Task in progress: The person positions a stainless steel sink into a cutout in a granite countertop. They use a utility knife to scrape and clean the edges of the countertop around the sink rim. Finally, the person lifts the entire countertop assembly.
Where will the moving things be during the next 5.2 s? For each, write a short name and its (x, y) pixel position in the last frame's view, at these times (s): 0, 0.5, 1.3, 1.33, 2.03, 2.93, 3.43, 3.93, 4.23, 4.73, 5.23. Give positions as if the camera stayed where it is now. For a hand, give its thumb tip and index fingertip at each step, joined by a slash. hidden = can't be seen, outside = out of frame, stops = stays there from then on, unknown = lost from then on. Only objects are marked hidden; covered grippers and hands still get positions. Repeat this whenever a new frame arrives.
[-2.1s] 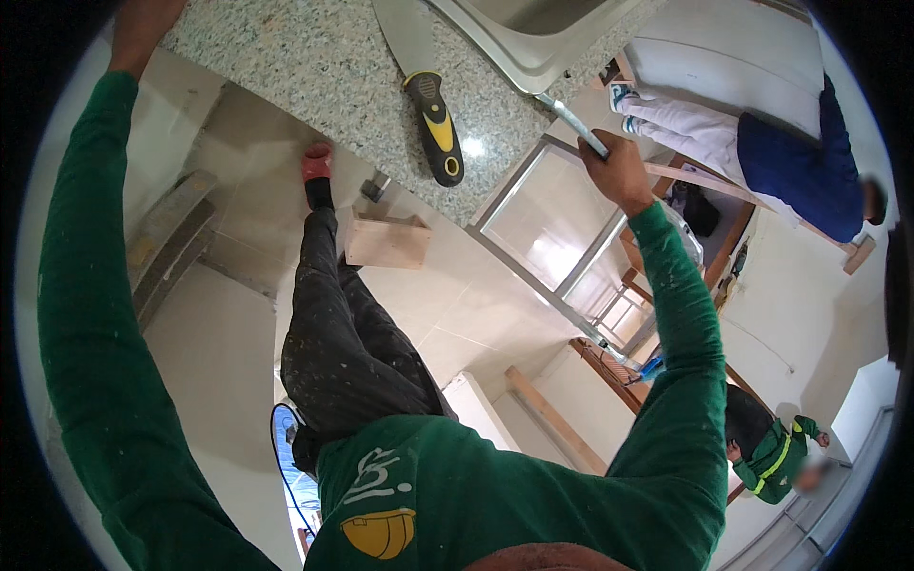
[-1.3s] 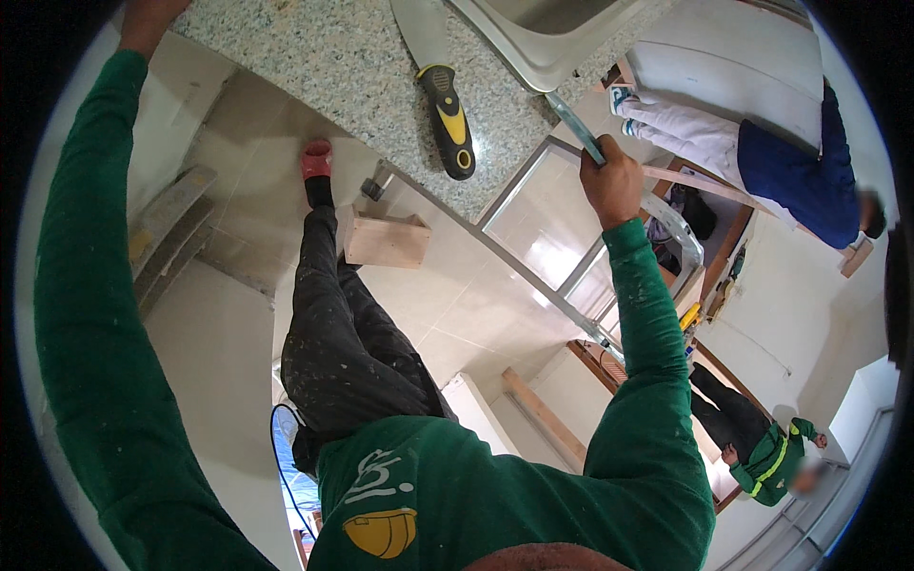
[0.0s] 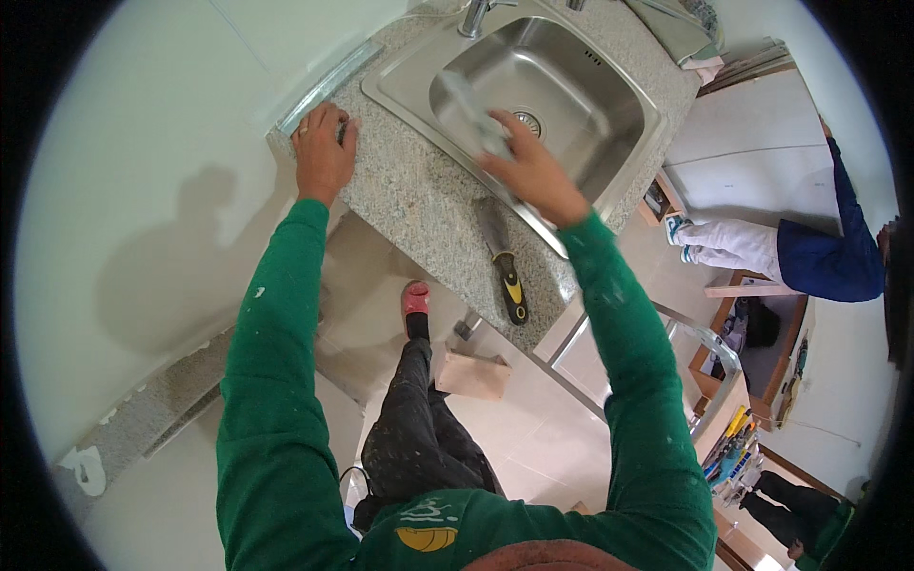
short gray metal channel strip: (476, 114) (361, 75) (334, 127) (334, 127) (334, 127) (334, 127) (334, 127) (334, 127) (334, 127) hidden hidden
left hand: (353, 123)/(343, 117) (345, 128)/(332, 98) (344, 117)/(332, 98) (343, 120)/(331, 101) (428, 192)/(423, 166) (510, 236)/(508, 207) (455, 185)/(445, 153) (477, 219)/(463, 172) (414, 167)/(395, 133) (379, 222)/(355, 191) (423, 260)/(422, 230)
right hand: (478, 159)/(490, 114) (343, 107)/(355, 88) (607, 167)/(634, 168) (606, 168)/(634, 169) (613, 165)/(642, 166) (620, 167)/(647, 168) stops

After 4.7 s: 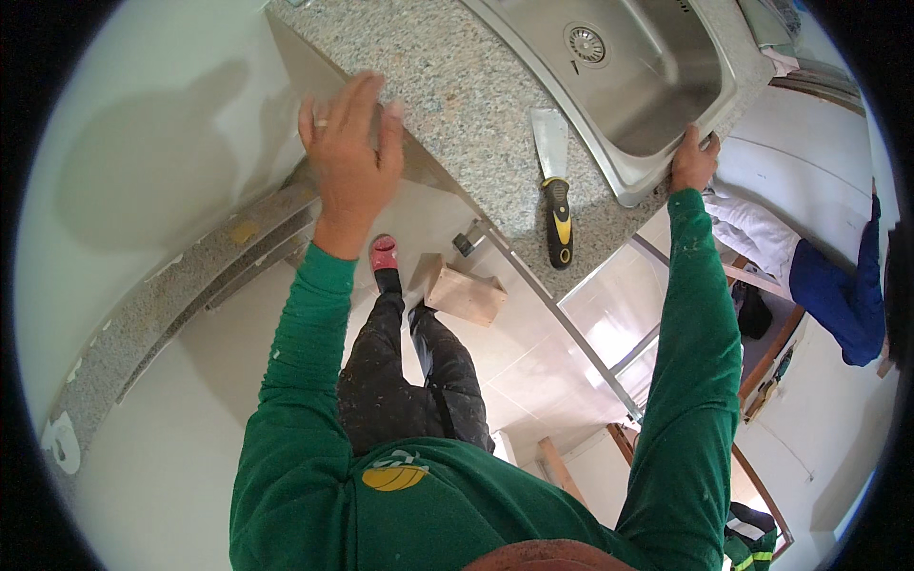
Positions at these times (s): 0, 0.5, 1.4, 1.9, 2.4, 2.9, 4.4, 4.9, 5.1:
left hand: (401, 113)/(373, 72) (451, 168)/(456, 130) (525, 87)/(518, 82) (524, 80)/(525, 76) (524, 82)/(531, 73) (522, 84)/(516, 77) (527, 71)/(521, 60) (512, 63)/(509, 59) (511, 63)/(511, 57)

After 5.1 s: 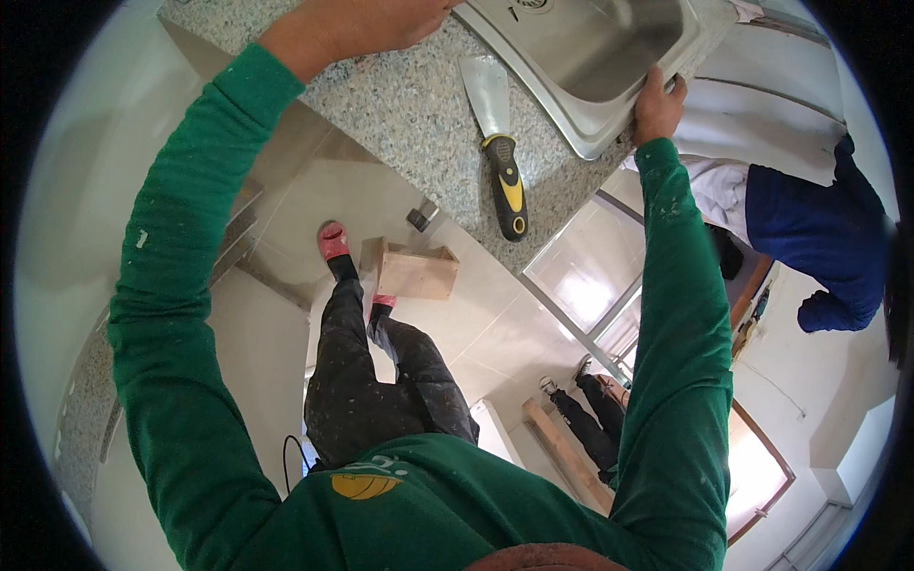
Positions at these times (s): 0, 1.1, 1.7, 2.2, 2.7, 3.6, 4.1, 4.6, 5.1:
small utility knife blade with taped grip: hidden hidden hidden hidden hidden (671, 149) (482, 47) (477, 28) (481, 34)
left hand: (436, 11)/(434, 4) outside outside outside outside outside outside stops
right hand: (653, 66)/(677, 74) (623, 60)/(654, 74) (623, 52)/(654, 65) (639, 159)/(675, 174) (760, 266)/(777, 273) (646, 171)/(637, 156) (482, 73)/(514, 57) (499, 32)/outside (496, 42)/(481, 12)

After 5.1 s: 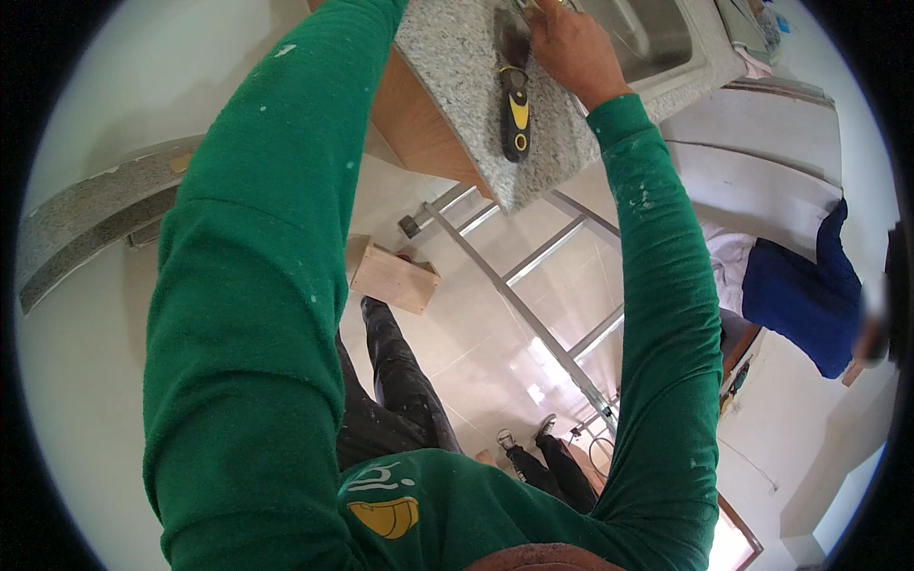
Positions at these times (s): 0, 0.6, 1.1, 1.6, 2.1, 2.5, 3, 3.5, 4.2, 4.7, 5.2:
small utility knife blade with taped grip: (526, 7) (530, 22) (526, 11) (533, 20) (539, 38) (537, 27) (538, 29) (559, 66) (548, 47) (596, 134) (568, 78)
right hand: (536, 14)/outside (551, 35)/(544, 14) (543, 19)/outside (553, 33)/(541, 12) (553, 60)/(543, 38) (554, 39)/(542, 14) (557, 37)/(542, 12) (575, 84)/(559, 53) (563, 52)/(548, 31) (607, 141)/(590, 116) (583, 89)/(569, 66)

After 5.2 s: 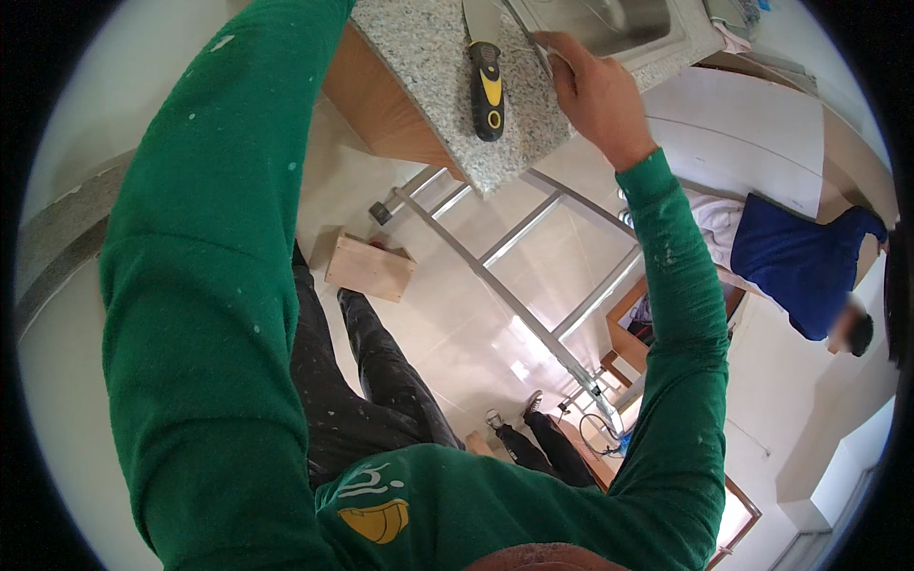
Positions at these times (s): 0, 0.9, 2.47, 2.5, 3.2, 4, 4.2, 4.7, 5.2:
small utility knife blade with taped grip: (543, 51) (572, 103) hidden hidden (500, 32) outside outside outside outside
right hand: (559, 63)/(543, 39) (587, 119)/(563, 87) (583, 133)/(579, 89) (582, 128)/(579, 85) (513, 55)/(510, 24) outside outside outside outside

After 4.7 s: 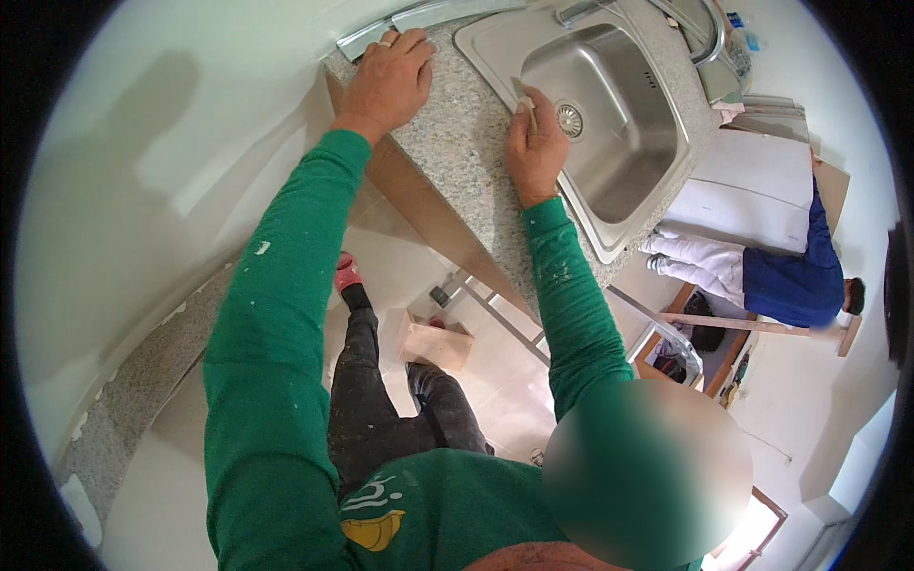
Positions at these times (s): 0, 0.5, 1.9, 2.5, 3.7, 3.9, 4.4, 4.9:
small utility knife blade with taped grip: (524, 100) (472, 62) (475, 57) (519, 111) (478, 52) (470, 54) (565, 127) (627, 192)
right hand: (521, 111)/(526, 91) (484, 73)/(473, 53) (482, 56)/(468, 43) (528, 115)/(516, 99) (490, 57)/(478, 42) (477, 51)/(469, 41) (483, 64)/(475, 49) (623, 194)/(627, 183)

